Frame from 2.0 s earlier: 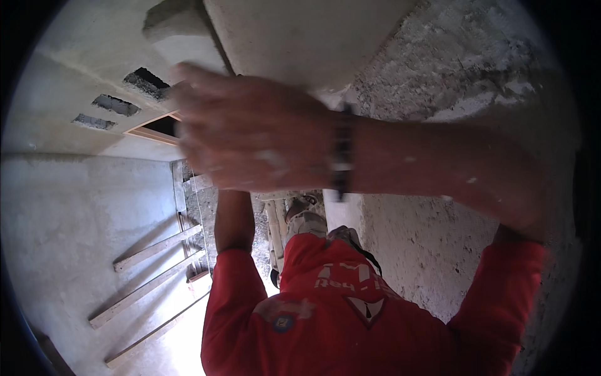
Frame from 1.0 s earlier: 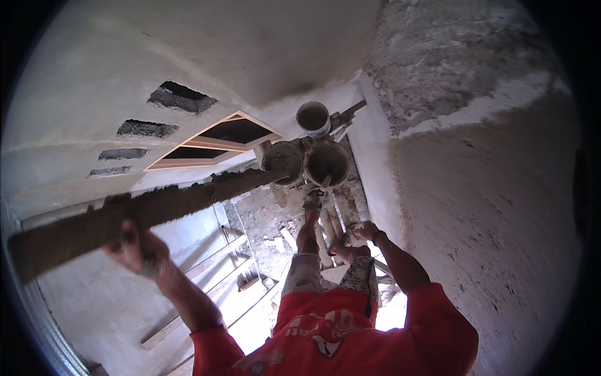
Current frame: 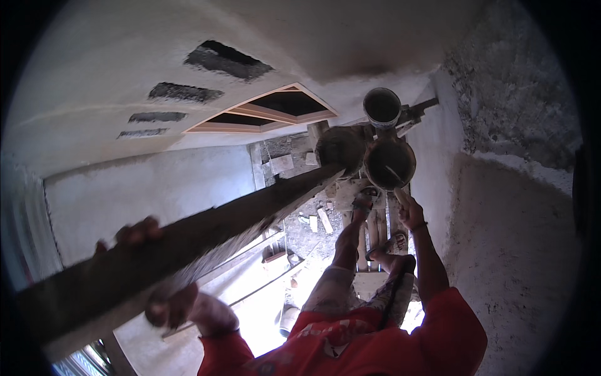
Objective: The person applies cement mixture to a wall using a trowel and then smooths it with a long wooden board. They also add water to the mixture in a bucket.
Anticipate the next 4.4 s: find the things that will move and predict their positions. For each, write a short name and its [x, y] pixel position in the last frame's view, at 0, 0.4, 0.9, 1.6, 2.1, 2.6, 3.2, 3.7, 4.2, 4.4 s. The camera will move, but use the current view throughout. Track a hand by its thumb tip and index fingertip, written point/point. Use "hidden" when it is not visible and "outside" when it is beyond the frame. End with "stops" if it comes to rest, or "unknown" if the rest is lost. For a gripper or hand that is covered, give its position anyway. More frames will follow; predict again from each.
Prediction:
long wooden board: [202, 240] [147, 267] [156, 274] [129, 263] [102, 272] [45, 283] [61, 263] [53, 291] [77, 280] [92, 286]
wooden-handled trowel: [398, 186] [389, 187] [249, 298] [348, 174] [288, 218] [363, 179] [200, 325] [365, 163] [197, 277] [271, 219]
left hand: [158, 323]/[104, 238] [185, 295]/[132, 216] [180, 309]/[125, 217] [105, 326]/[62, 259] [103, 314]/[62, 248] [53, 321]/[27, 234] [76, 268]/[57, 244] [42, 293]/[28, 247] [59, 273]/[54, 255] [56, 310]/[51, 288]
right hand: [409, 195]/[403, 200] [392, 262]/[401, 227] [307, 365]/[287, 333] [353, 190]/[349, 181] [321, 265]/[306, 230] [372, 203]/[371, 198] outside/[246, 364] [368, 191]/[363, 177] [237, 345]/[224, 311] [281, 271]/[283, 236]

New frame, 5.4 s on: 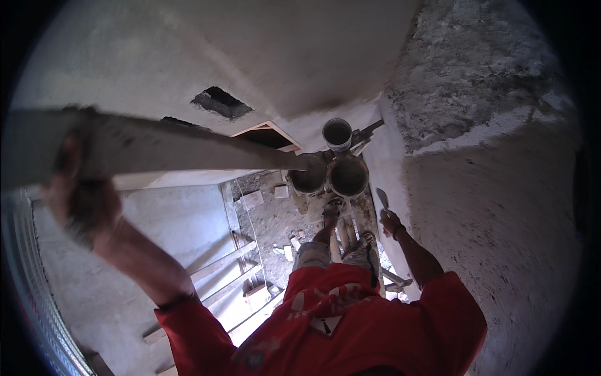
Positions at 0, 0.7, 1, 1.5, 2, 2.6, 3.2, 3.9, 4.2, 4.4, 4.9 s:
long wooden board: [169, 150] [347, 74] [369, 99] [386, 108] [397, 105] [389, 101] [401, 116] stops
wooden-handled trowel: [384, 204] [403, 249] [405, 263] [398, 280] [386, 299] [389, 292] [388, 304] [417, 296] [424, 296] [422, 293] [421, 267]
left hand: [79, 144]/[72, 102] [369, 83]/[359, 50] [390, 103]/[384, 74] [410, 104]/[406, 79] [426, 98]/[423, 77] [431, 90]/[422, 68] [326, 192]/[322, 188] [324, 226]/[317, 221] [312, 241]/[305, 236] [309, 246]/[301, 242] [297, 233]/[291, 229]
right hand: [390, 212]/[387, 212] [398, 256]/[396, 258] [399, 268]/[396, 270] [383, 287]/[382, 287] [373, 294]/[374, 296] [370, 294]/[370, 297] [381, 308]/[377, 308] [411, 304]/[410, 303] [417, 305]/[417, 303] [417, 303]/[417, 300] [416, 284]/[417, 278]

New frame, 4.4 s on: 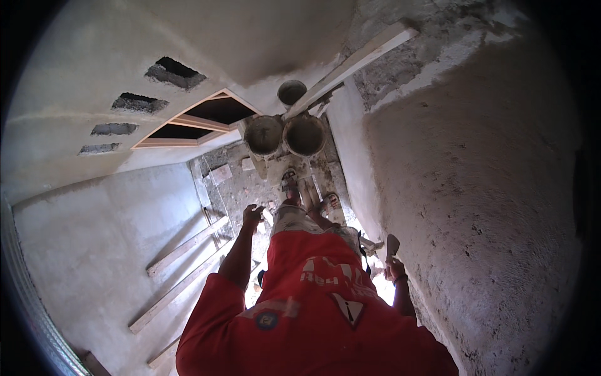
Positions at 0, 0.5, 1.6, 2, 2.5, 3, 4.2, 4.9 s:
wooden-handled trowel: [392, 250] [384, 220] [366, 172] [360, 163] [358, 164] [357, 153] [351, 155] [351, 158]
small white water bucket: [292, 93] [292, 93] [292, 93] [292, 96] [284, 89] [252, 116] [246, 136] [248, 127]
left hand: [263, 206]/[256, 203] [250, 193]/[245, 192] [284, 106]/[280, 106] [289, 97]/[288, 95] [276, 86]/[275, 81] [236, 105]/[235, 100] [229, 124]/[230, 112] [230, 113]/[228, 107]
right hand: [387, 261]/[387, 258] [381, 238]/[382, 233] [361, 190]/[365, 185] [353, 182]/[357, 181] [350, 180]/[354, 178] [348, 175]/[351, 173] stops

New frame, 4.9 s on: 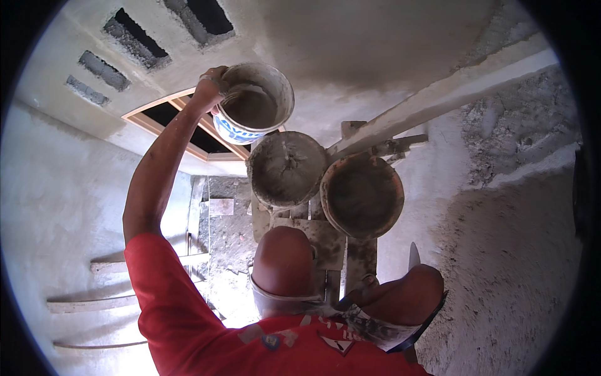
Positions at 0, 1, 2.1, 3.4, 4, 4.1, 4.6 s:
wooden-handled trowel: [414, 257] [455, 273] [299, 165] [295, 141] [296, 148] [306, 142] [304, 178]
small white water bucket: [252, 102] [354, 112] stops
left hand: [235, 85]/[237, 75] [341, 114]/[337, 104] [238, 160]/[249, 159] [259, 163]/[253, 150] [243, 182]/[245, 177] [252, 190]/[250, 186] [265, 191]/[250, 184]
right hand: [401, 282]/[404, 279] [435, 309]/[441, 306] [316, 170]/[309, 166] [297, 138]/[310, 135] [305, 148]/[308, 146] [307, 142]/[314, 138] [312, 188]/[313, 184]

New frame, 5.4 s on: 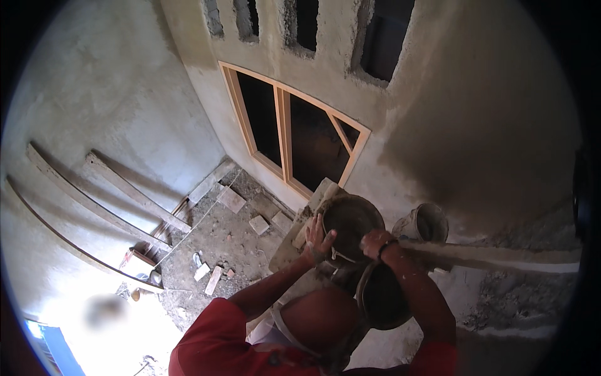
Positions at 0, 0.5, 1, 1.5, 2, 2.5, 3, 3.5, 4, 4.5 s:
wooden-handled trowel: [362, 239] [367, 242] [361, 230] [354, 244] [361, 235] [384, 213] [368, 220] [370, 200] [354, 222] [384, 207]
left hand: [335, 241]/[330, 222] [325, 254]/[327, 230] [332, 268]/[335, 247] [337, 263]/[339, 239] [325, 267]/[309, 245] [320, 261]/[305, 243] [324, 256]/[305, 235] [326, 255]/[311, 231] [327, 253]/[317, 231] [326, 256]/[310, 232]
right hand: [365, 248]/[368, 248] [370, 246]/[374, 241] [362, 236]/[366, 234] [353, 251]/[357, 247] [352, 232]/[356, 228] [376, 206]/[383, 207] [359, 219]/[363, 220] [366, 194]/[369, 193] [346, 232]/[353, 228] [372, 204]/[377, 204]

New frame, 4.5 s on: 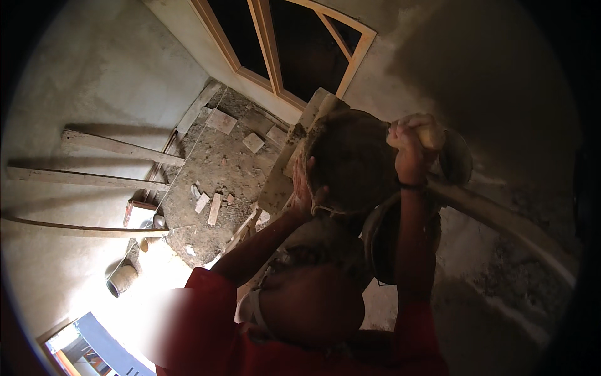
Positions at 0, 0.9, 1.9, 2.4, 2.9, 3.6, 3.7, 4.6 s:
wooden-handled trowel: [413, 136] [387, 133] [374, 129] [384, 156] [367, 138] [383, 139] [379, 132] [401, 142]
left hand: [329, 189]/[307, 158] [324, 181]/[308, 158] [321, 140]/[325, 119] [320, 135]/[331, 118] [333, 196]/[308, 173] [326, 189]/[310, 162] [323, 181]/[309, 156] [320, 155]/[313, 120]
right hand: [395, 128]/[403, 129] [379, 128]/[385, 127] [366, 126]/[368, 127] [370, 155]/[378, 154] [357, 138]/[361, 136] [377, 130]/[383, 131] [370, 123]/[374, 125] [384, 137]/[392, 134]

